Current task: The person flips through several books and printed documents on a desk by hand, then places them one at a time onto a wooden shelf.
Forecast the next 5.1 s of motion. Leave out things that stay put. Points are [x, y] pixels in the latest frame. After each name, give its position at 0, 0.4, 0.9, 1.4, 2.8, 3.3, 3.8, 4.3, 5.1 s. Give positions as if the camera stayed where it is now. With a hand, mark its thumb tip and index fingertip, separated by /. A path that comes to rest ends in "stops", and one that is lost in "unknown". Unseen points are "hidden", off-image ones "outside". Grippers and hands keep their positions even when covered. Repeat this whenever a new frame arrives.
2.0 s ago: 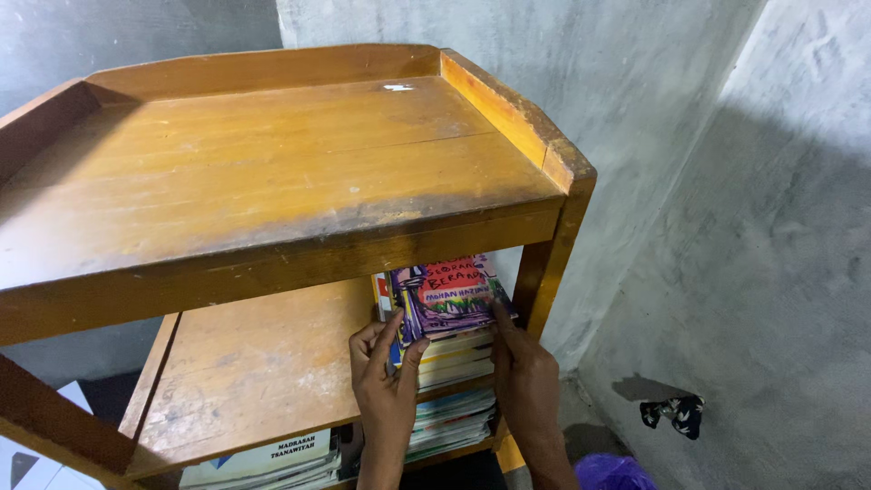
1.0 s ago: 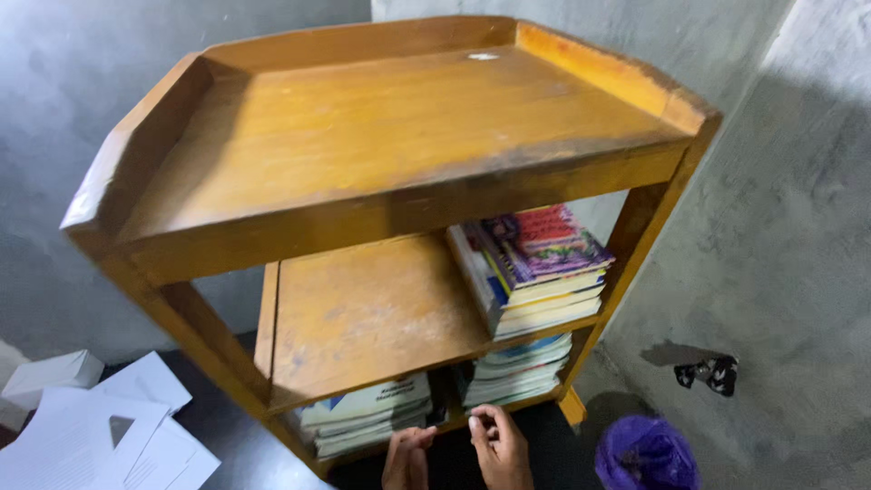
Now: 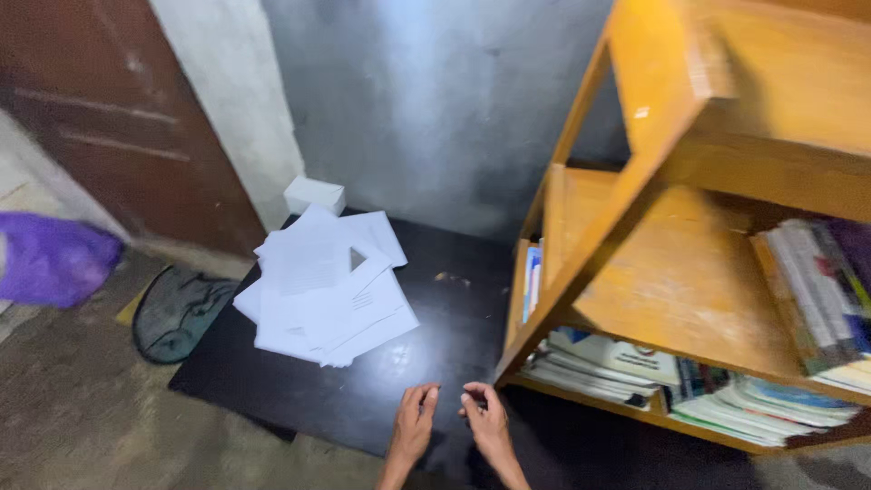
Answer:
printed text sheet: [305, 269] [305, 269] [305, 269] [305, 269] [323, 282] [348, 306] [378, 320] [387, 326] [436, 336]
left hand: [432, 392]/[434, 385] [398, 372]/[396, 362] [369, 343]/[368, 321] [314, 336]/[328, 326] [279, 280]/[256, 273] [296, 277]/[274, 257] [299, 282]/[285, 266] [325, 280]/[315, 269] [315, 270]/[319, 274]
right hand: [465, 399]/[466, 390] [429, 368]/[431, 362] [393, 332]/[403, 323] [355, 308]/[378, 298] [332, 279]/[356, 272] [340, 295]/[356, 294] [366, 302]/[372, 309] [382, 312]/[392, 316] [440, 320]/[452, 320]

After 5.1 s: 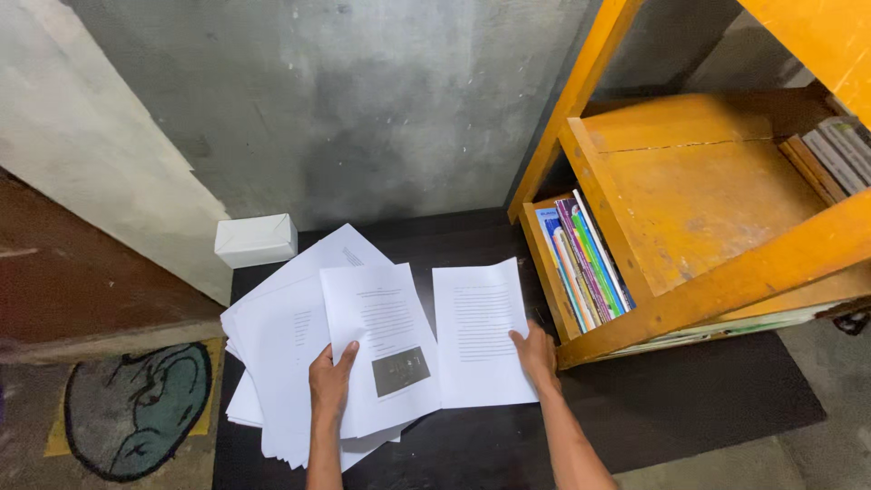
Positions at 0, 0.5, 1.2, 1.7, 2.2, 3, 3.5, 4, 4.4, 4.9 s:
printed sheet with dark gray photo: [381, 348] [389, 346] [466, 336] [480, 344] hidden hidden hidden hidden hidden hidden
printed sheet with building photo: hidden hidden [404, 366] [389, 364] [480, 343] [470, 347] [484, 342] hidden hidden hidden
printed text sheet: hidden hidden hidden hidden [372, 366] [352, 365] [398, 352] [473, 340] [485, 340] [485, 345]
left hand: [355, 344]/[355, 343] [377, 341]/[384, 334] [372, 352]/[374, 352] [354, 354]/[362, 347] [363, 348]/[324, 343] [331, 368]/[300, 358] [367, 348]/[375, 338] [451, 348]/[416, 330] [464, 338]/[420, 326] [464, 331]/[430, 324]
right hand: [512, 332]/[519, 325] [466, 330]/[485, 316] [495, 335]/[504, 326] [492, 334]/[519, 314] [507, 340]/[512, 329] [451, 365]/[473, 328] [439, 343]/[423, 341] [505, 332]/[532, 313] [495, 328]/[526, 311] [491, 317]/[521, 301]

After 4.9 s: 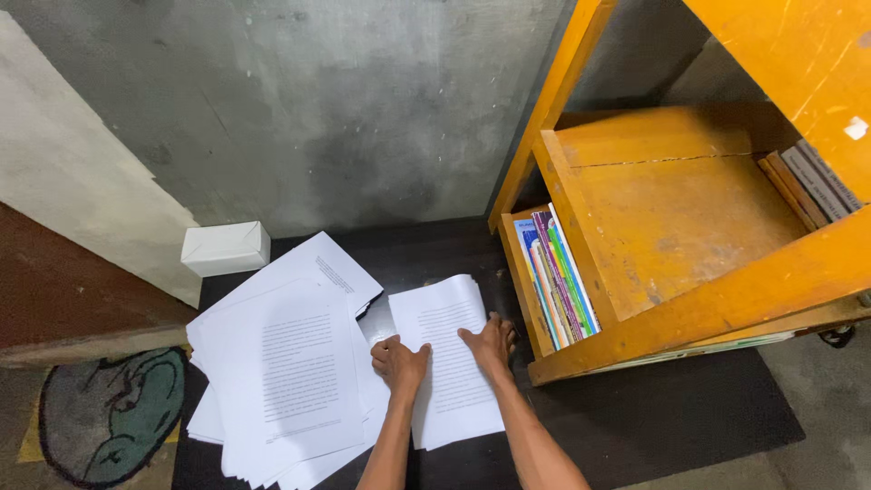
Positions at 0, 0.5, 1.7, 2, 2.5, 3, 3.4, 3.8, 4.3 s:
printed text sheet: [450, 362] [450, 364] [440, 303] [437, 307] [443, 297] [434, 305] [430, 276] [431, 282] [441, 312]
left hand: [429, 348]/[395, 339] [427, 341]/[391, 329] [399, 316]/[391, 300] [400, 324]/[389, 305] [396, 320]/[392, 311] [400, 344]/[396, 332] [399, 353]/[401, 357] [395, 368]/[402, 362] [407, 413]/[413, 410]
right hand: [458, 333]/[490, 316] [450, 325]/[462, 312] [471, 312]/[474, 300] [467, 323]/[470, 314] [475, 319]/[477, 323] [472, 335]/[468, 336] [475, 332]/[469, 336] [485, 344]/[474, 341] [503, 384]/[492, 375]

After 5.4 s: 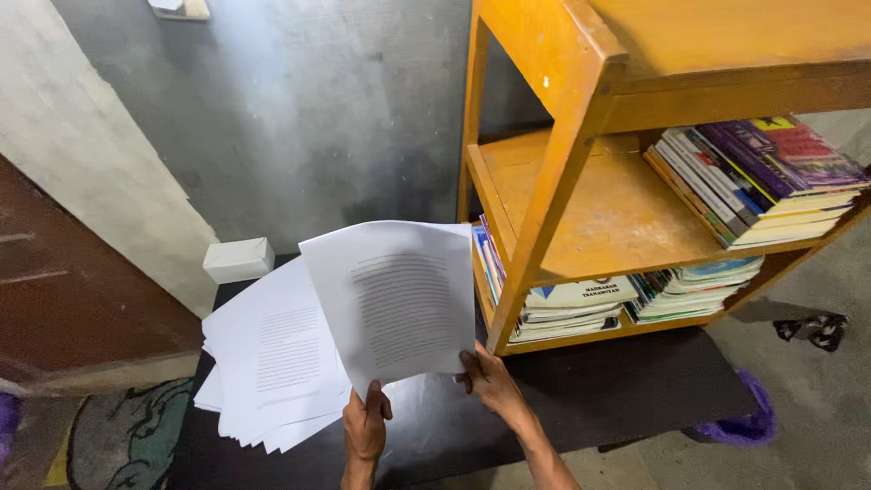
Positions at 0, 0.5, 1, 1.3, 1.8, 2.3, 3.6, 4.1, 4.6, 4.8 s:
printed text sheet: [399, 302] [433, 303] [491, 291] [535, 286] [563, 267] [578, 260] [552, 225] [549, 222] stops
left hand: [374, 382]/[384, 386] [420, 383]/[425, 376] [481, 372]/[488, 386] [533, 366]/[538, 376] [597, 354]/[599, 369] [596, 323]/[595, 315] [579, 281]/[583, 294] [577, 274]/[580, 286] stops
right hand: [461, 350]/[452, 347] [510, 352]/[498, 355] [571, 345]/[564, 357] [619, 338]/[604, 343] [683, 325]/[663, 327] [722, 290]/[696, 299] [671, 265]/[652, 283] [663, 259]/[641, 279] [665, 253]/[651, 272] [662, 248]/[652, 271]

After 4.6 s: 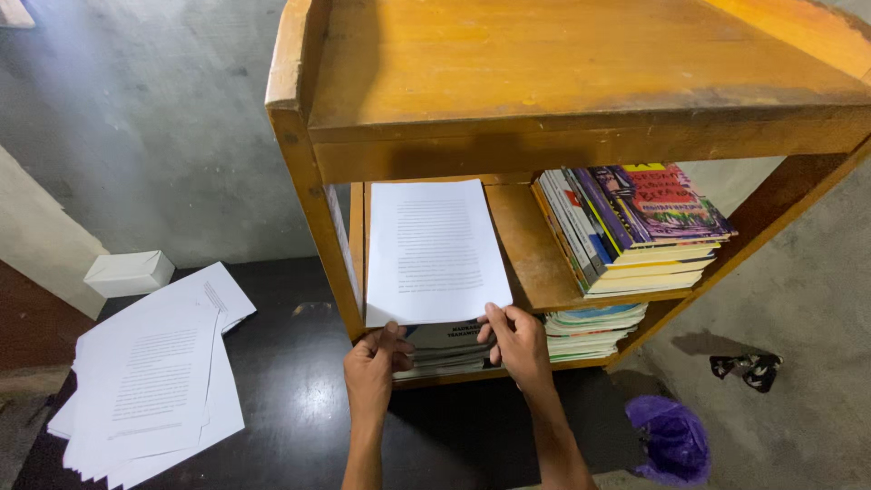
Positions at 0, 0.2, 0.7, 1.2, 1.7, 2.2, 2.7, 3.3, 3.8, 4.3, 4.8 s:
left hand: [391, 327]/[404, 337] [391, 325]/[403, 336] [392, 324]/[404, 335] [395, 343]/[406, 352] [338, 369]/[353, 374] [229, 383]/[248, 382] [120, 408]/[146, 404] [60, 407]/[85, 406] [72, 409]/[52, 399] [79, 400]/[51, 392] [92, 383]/[83, 377]
right hand: [489, 308]/[482, 326] [485, 303]/[481, 326] [484, 302]/[484, 327] [482, 332]/[480, 350] [394, 367]/[392, 383] [284, 377]/[285, 382] [178, 394]/[185, 396] [106, 396]/[113, 401] [140, 396]/[159, 386] [152, 384]/[183, 376] [167, 372]/[180, 377]

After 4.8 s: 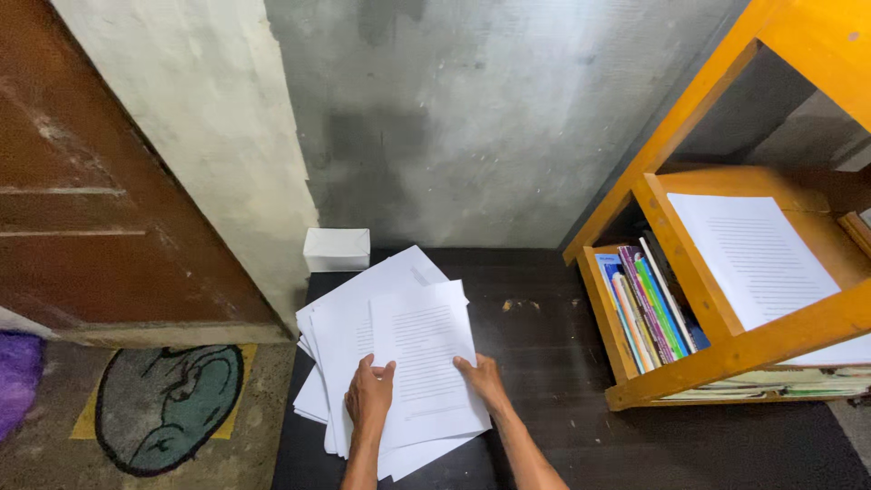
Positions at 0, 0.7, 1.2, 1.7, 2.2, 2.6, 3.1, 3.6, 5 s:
printed text sheet: [425, 362] [527, 346] [533, 346] [533, 346] hidden hidden hidden hidden hidden
printed text sheet: hidden [400, 366] [408, 368] [433, 361] [529, 348] [535, 347] [550, 343] [550, 343] hidden
printed sheet with dark brown photo: hidden hidden hidden [421, 339] [421, 339] [421, 339] [431, 351] [475, 345] [562, 333]
printed text sheet: hidden hidden hidden hidden hidden hidden hidden [389, 365] [498, 340]
left hand: [392, 366]/[370, 356] [399, 378]/[339, 370] [401, 379]/[340, 368] [394, 373]/[347, 363] [400, 372]/[354, 360] [400, 375]/[351, 361] [383, 371]/[343, 355] [393, 348]/[384, 347] [412, 340]/[403, 339]
right hand: [458, 358]/[459, 362] [558, 342]/[572, 335] [426, 367]/[451, 353] [467, 344]/[472, 348] [563, 336]/[569, 334] [569, 336]/[578, 331] [454, 350]/[467, 335] [489, 344]/[487, 341] [517, 332]/[518, 328]

